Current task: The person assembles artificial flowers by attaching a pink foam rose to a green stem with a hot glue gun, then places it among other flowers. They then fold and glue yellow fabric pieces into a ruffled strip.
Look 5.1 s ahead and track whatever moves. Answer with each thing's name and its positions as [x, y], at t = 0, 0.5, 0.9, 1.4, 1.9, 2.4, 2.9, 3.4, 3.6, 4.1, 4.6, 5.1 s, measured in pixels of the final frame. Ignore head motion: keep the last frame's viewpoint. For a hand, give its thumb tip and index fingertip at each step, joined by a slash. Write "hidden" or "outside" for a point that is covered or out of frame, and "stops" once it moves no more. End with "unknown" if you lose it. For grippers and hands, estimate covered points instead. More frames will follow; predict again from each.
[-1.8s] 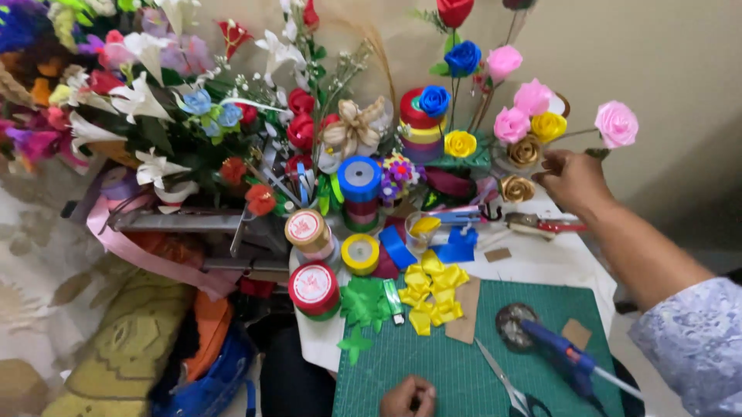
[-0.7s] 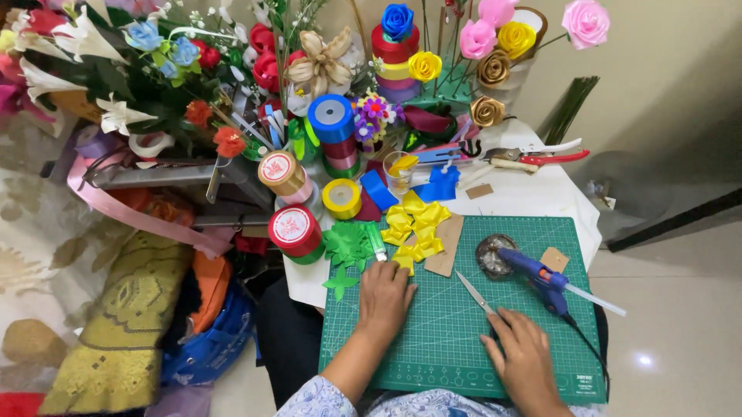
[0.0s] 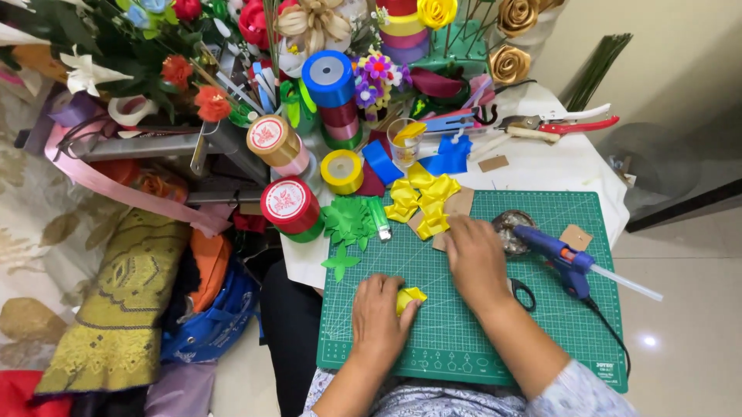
blue hot glue gun: [562, 255] [562, 255] [562, 255] [562, 255] [562, 255] [562, 255] [562, 255] [557, 256] [579, 260] [522, 369] [508, 368] [509, 367]
black-handled scissors: [512, 286] [512, 286] [497, 275] [466, 232] [461, 228] stops
yellow ribbon petal: [409, 300] [415, 298] [405, 300] [419, 296] [422, 304] [443, 316] [433, 311] [427, 314] [419, 317] stops
yellow ribbon petal: [435, 226] [448, 260] [452, 280] [436, 264] stops
left hand: [417, 301]/[401, 283] [419, 301]/[417, 286] [468, 327]/[462, 299] [436, 299]/[414, 271] [430, 309]/[418, 294] [452, 326]/[444, 303] [434, 312]/[433, 294] [427, 311]/[426, 295] [413, 306]/[418, 295] [425, 317]/[416, 297] [429, 319]/[419, 296] [434, 328]/[420, 298]
right hand: [447, 238]/[448, 219] [452, 272]/[457, 239] [504, 326]/[508, 301] [458, 285]/[468, 254] [437, 306]/[436, 279] [464, 314]/[464, 315] [597, 319]/[640, 311] [546, 270]/[556, 271] [562, 270]/[563, 263] [508, 383]/[507, 360] [498, 376]/[501, 367] [499, 376]/[503, 367]

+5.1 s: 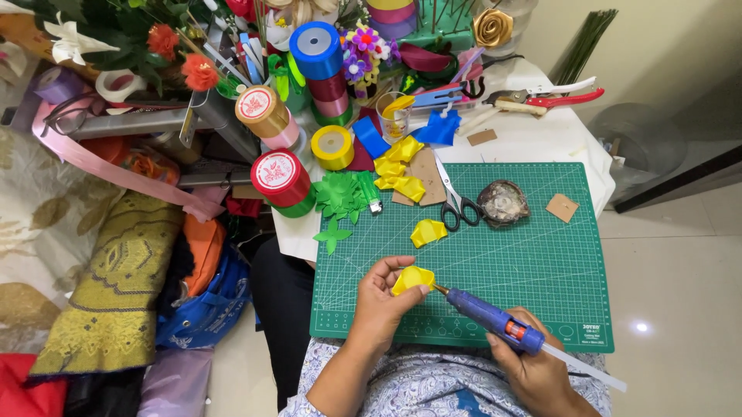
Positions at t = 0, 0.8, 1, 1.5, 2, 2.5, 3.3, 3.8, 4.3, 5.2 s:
blue hot glue gun: [500, 323] [501, 323] [497, 322] [544, 214] stops
yellow ribbon petal: [414, 280] [413, 280] [411, 279] [404, 274] [394, 270] [392, 271] [408, 278] [411, 280] [409, 283] [413, 264]
yellow ribbon petal: [428, 233] [428, 233] [428, 233] [428, 233] [428, 233] [425, 238] [449, 294] [451, 294] [446, 291] [448, 283]
left hand: [426, 290]/[413, 262] [423, 288]/[414, 261] [421, 285]/[412, 260] [413, 280]/[404, 258] [402, 272]/[389, 252] [402, 274]/[389, 253] [420, 282]/[408, 259] [421, 286]/[413, 260] [427, 291]/[412, 258] [446, 299]/[426, 274]
right hand: [491, 335]/[495, 329] [491, 336]/[499, 337] [489, 337]/[497, 341] [534, 224]/[540, 229] [500, 272]/[499, 253] [426, 241]/[427, 231] [434, 283]/[437, 280] [433, 282]/[437, 279] [434, 286]/[434, 275] [434, 276]/[437, 258]

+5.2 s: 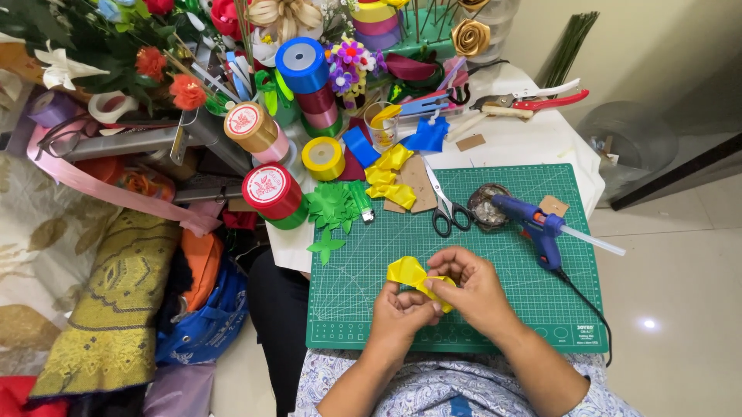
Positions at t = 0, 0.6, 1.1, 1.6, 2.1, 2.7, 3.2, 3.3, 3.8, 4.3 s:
blue hot glue gun: [536, 221] [536, 221] [547, 240] [484, 322] [484, 321] [493, 304] [530, 220] stops
yellow ribbon petal: [406, 272] [374, 264] [364, 264] [363, 266] [364, 272] [363, 272] [356, 273] [354, 273] [346, 276] [347, 271]
yellow ribbon petal: [441, 291] [411, 270] [402, 267] [402, 267] [404, 268] [403, 269] [393, 266] [391, 266] [383, 268] [384, 262]
yellow ribbon petal: [401, 196] [401, 196] [401, 196] [401, 196] [401, 196] [401, 196] [401, 196] [401, 196] [404, 195] [424, 213]
left hand: [439, 307]/[420, 282] [411, 283]/[392, 277] [403, 279]/[385, 267] [404, 281]/[385, 269] [408, 281]/[397, 264] [406, 280]/[398, 273] [396, 277]/[386, 268] [394, 277]/[383, 265] [385, 275]/[375, 265] [387, 271]/[375, 262]
right hand: [427, 284]/[429, 266] [548, 255]/[580, 248] [530, 253]/[535, 239] [472, 334]/[471, 331] [473, 333]/[478, 336] [481, 317]/[486, 325] [515, 232]/[540, 199] [542, 242]/[588, 202] [417, 204]/[412, 183] [416, 213]/[426, 209]

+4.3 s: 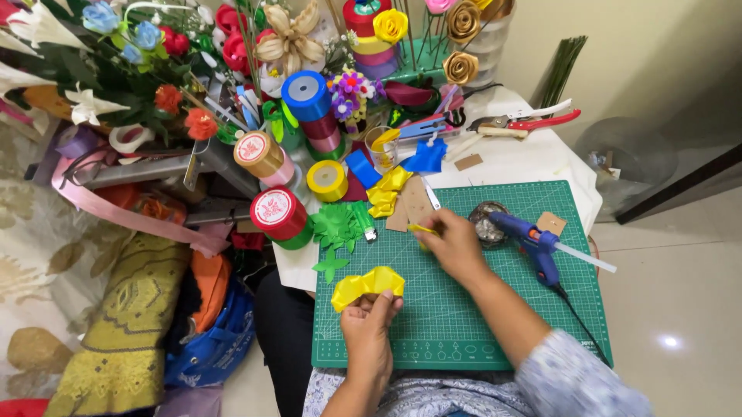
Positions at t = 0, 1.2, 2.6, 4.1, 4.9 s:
blue hot glue gun: [532, 239] [532, 239] [532, 239] [493, 337] [498, 336]
yellow ribbon petal: [349, 291] [376, 303] [375, 293] [348, 289] [350, 290]
yellow ribbon petal: [385, 281] [417, 292] [414, 295] [377, 281] [380, 282]
yellow ribbon petal: [423, 233] [452, 312] [450, 315] [415, 287] [416, 291]
left hand: [388, 290]/[377, 281] [421, 306]/[405, 287] [442, 327]/[417, 287] [416, 298]/[386, 270] [417, 304]/[391, 271]
right hand: [416, 232]/[426, 229] [439, 303]/[444, 299] [438, 308]/[447, 294] [488, 353]/[487, 335] [491, 349]/[495, 342]

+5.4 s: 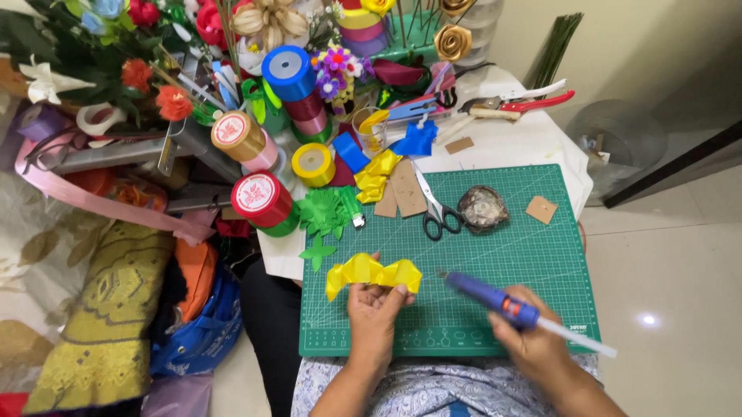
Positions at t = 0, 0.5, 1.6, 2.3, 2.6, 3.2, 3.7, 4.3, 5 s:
blue hot glue gun: [496, 301] [519, 224] [526, 226] stops
yellow ribbon petal: [402, 276] [387, 273] [390, 273] [393, 267] [392, 270] [399, 273] [400, 274] [403, 277] [403, 280]
yellow ribbon petal: [384, 163] [384, 163] [387, 161] [438, 245] [449, 270] [442, 279] [437, 278] [440, 278] [442, 282]
left hand: [403, 288]/[377, 257] [389, 284]/[364, 260] [390, 282]/[367, 263] [393, 277]/[369, 257] [391, 280]/[369, 261] [402, 285]/[379, 262] [402, 287]/[379, 265] [405, 290]/[383, 269] [408, 292]/[387, 270]
right hand: [492, 317]/[497, 314] [509, 245]/[532, 216] [407, 188]/[394, 170] [443, 245]/[460, 236] [447, 275]/[445, 262] [433, 290]/[440, 271] [427, 286]/[437, 270] stops

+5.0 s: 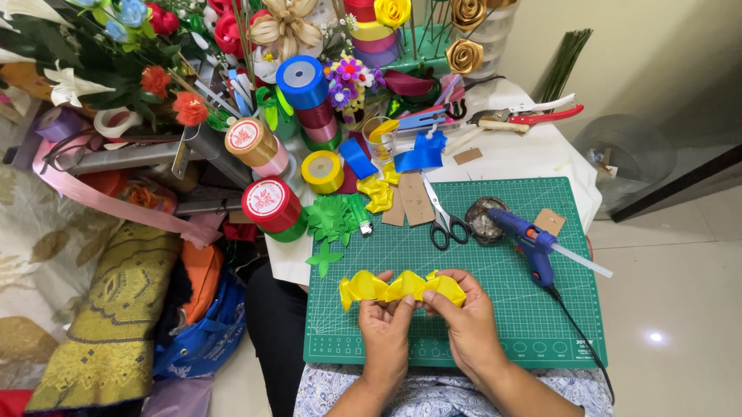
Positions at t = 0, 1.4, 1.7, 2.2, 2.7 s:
blue hot glue gun: [531, 237] [531, 237] [531, 237] [535, 236] [488, 330]
left hand: [411, 299]/[390, 276] [423, 301]/[398, 275] [405, 291]/[386, 282] [398, 288]/[379, 283] [395, 286]/[375, 286]
right hand: [426, 294]/[436, 276] [422, 298]/[427, 278] [507, 295]/[524, 293] [525, 251]/[531, 248] [484, 346]/[485, 326]

